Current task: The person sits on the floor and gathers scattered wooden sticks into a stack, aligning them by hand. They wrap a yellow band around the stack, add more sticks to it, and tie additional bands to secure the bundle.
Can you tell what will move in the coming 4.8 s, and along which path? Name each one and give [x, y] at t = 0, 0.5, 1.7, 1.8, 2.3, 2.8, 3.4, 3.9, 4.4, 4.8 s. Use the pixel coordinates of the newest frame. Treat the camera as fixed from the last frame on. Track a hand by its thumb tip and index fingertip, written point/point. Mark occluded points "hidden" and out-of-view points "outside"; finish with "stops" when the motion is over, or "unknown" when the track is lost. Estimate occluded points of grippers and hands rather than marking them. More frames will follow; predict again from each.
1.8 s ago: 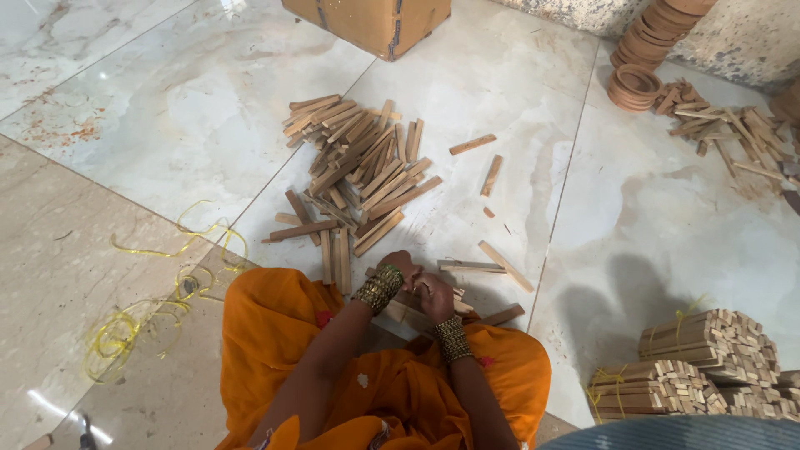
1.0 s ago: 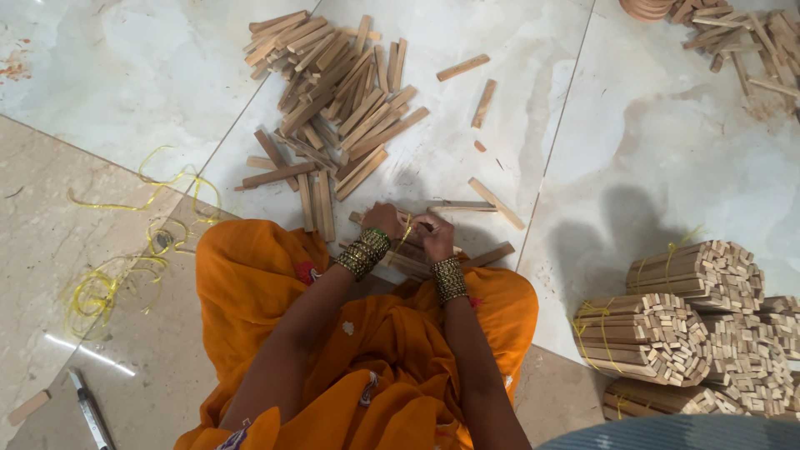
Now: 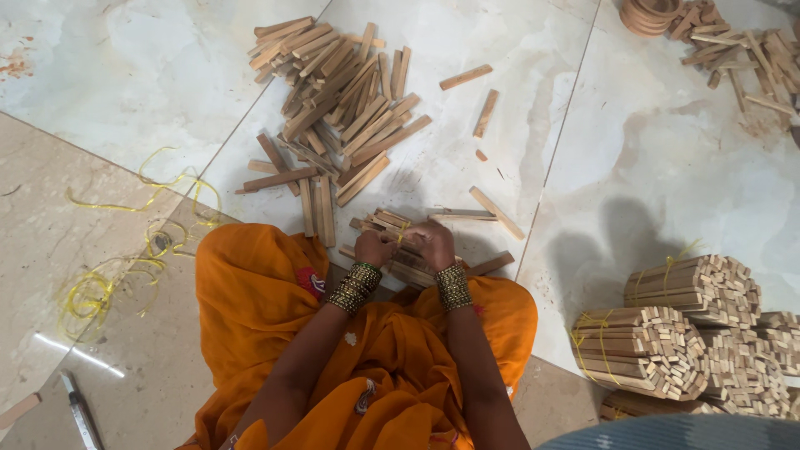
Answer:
yellow tying string: [400, 235] [403, 234] [408, 236] [408, 235] [415, 226] [416, 228] [416, 230] [412, 232] stops
left hand: [400, 243]/[394, 245] [404, 239]/[399, 242] [398, 240]/[396, 239] [398, 243]/[397, 240] [413, 250]/[419, 240] [424, 256]/[422, 246] [409, 248]/[416, 234] [407, 238]/[406, 235] stops
right hand: [407, 235]/[405, 231] [408, 242]/[405, 235] [417, 232]/[421, 232] [419, 231]/[421, 231] [412, 227]/[416, 226] [412, 233]/[413, 231] [420, 246]/[417, 235] [414, 235]/[412, 234] [405, 273]/[397, 272] [369, 296]/[369, 294]

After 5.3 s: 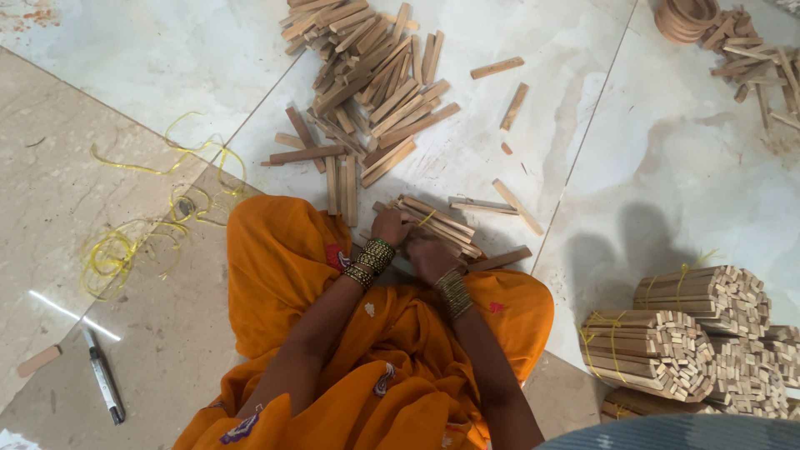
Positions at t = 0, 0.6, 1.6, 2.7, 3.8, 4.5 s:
right hand: [407, 251]/[407, 246] [430, 224]/[430, 221] [417, 224]/[415, 217] [421, 237]/[424, 231] [416, 248]/[412, 251] [375, 281]/[369, 274]

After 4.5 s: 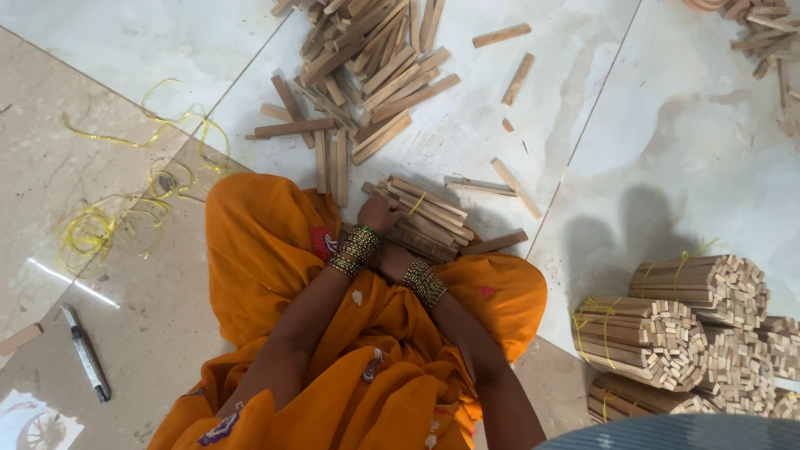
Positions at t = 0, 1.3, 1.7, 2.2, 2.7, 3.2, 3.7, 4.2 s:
left hand: [410, 211]/[407, 210] [405, 222]/[405, 217] [405, 216]/[404, 216] [407, 214]/[405, 217] [409, 216]/[407, 223] [402, 218]/[400, 216] [405, 225]/[404, 221] [407, 238]/[405, 227]
right hand: [368, 260]/[362, 253] [411, 206]/[413, 201] [415, 206]/[415, 198] [409, 216]/[410, 214] [413, 215]/[409, 218] [416, 221]/[424, 221] [421, 209]/[432, 209] [409, 207]/[412, 207]

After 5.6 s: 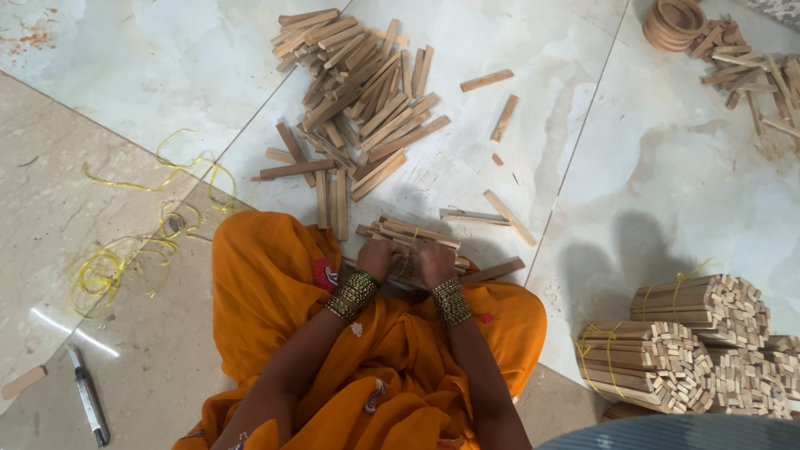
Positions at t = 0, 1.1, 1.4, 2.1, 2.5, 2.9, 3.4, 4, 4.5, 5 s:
bundle of wooden sticks: [411, 252] [421, 256] [413, 258] [422, 226] [415, 269] [411, 268] [409, 266] [407, 268] [406, 263] [404, 260]
yellow tying string: [414, 238] [420, 239] [419, 253] [418, 218] [404, 252] [404, 249] [403, 249] [401, 269] [405, 255] [405, 248]
left hand: [403, 255]/[404, 251] [415, 245]/[405, 243] [423, 232]/[411, 234] [421, 222]/[407, 225] [408, 245]/[409, 249] [408, 255]/[403, 252] [408, 255]/[397, 254] [404, 261]/[401, 260] [404, 256]/[398, 251] [402, 255]/[398, 249]
right hand: [418, 252]/[420, 251] [407, 268]/[413, 255] [424, 233]/[431, 234] [421, 225]/[424, 227] [410, 249]/[410, 250] [399, 269]/[403, 269] [403, 269]/[402, 259] [402, 248]/[405, 247] stops

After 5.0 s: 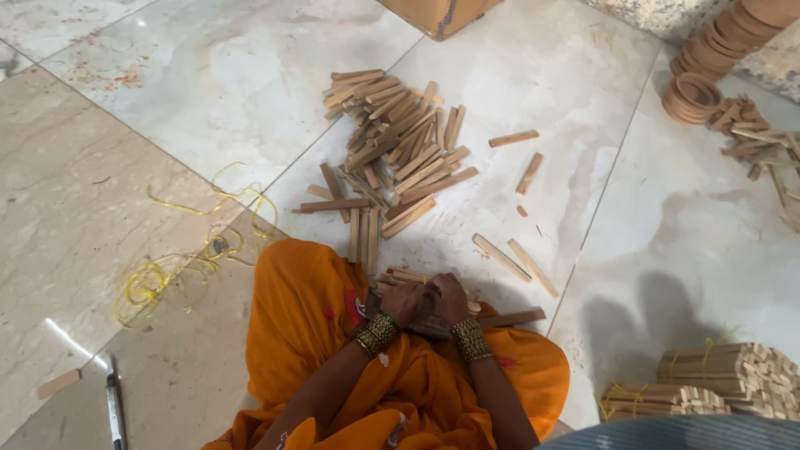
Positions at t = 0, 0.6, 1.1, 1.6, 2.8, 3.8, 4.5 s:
left hand: [422, 296]/[419, 290] [425, 299]/[421, 295] [422, 299]/[422, 298] [423, 303]/[423, 300] [424, 300]/[422, 296] [432, 300]/[432, 300] [421, 301]/[419, 299]
right hand: [426, 289]/[430, 286] [428, 293]/[431, 291] [424, 307]/[428, 303] [424, 301]/[428, 300] [430, 295]/[434, 291] [426, 306]/[432, 302] [427, 305]/[432, 306]

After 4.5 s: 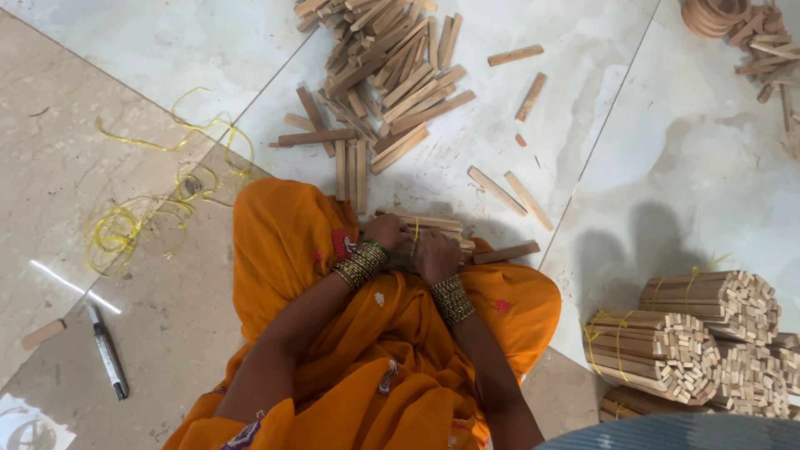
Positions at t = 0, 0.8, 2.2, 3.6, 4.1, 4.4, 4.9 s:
bundle of wooden sticks: [419, 243] [422, 237] [424, 212] stops
yellow tying string: [416, 233] [414, 231] [419, 210] [415, 209] [416, 208] [417, 208] [415, 224]
left hand: [412, 236]/[410, 234] [376, 193]/[374, 188] [377, 176]/[386, 167] [363, 168]/[379, 158] [375, 159]/[386, 149] [381, 164]/[387, 154] [394, 172]/[399, 155]
right hand: [419, 241]/[424, 241] [402, 263]/[413, 269] [475, 189]/[469, 183] [489, 197]/[481, 183] [488, 187]/[485, 172] [477, 192]/[477, 173] [416, 197]/[416, 183]

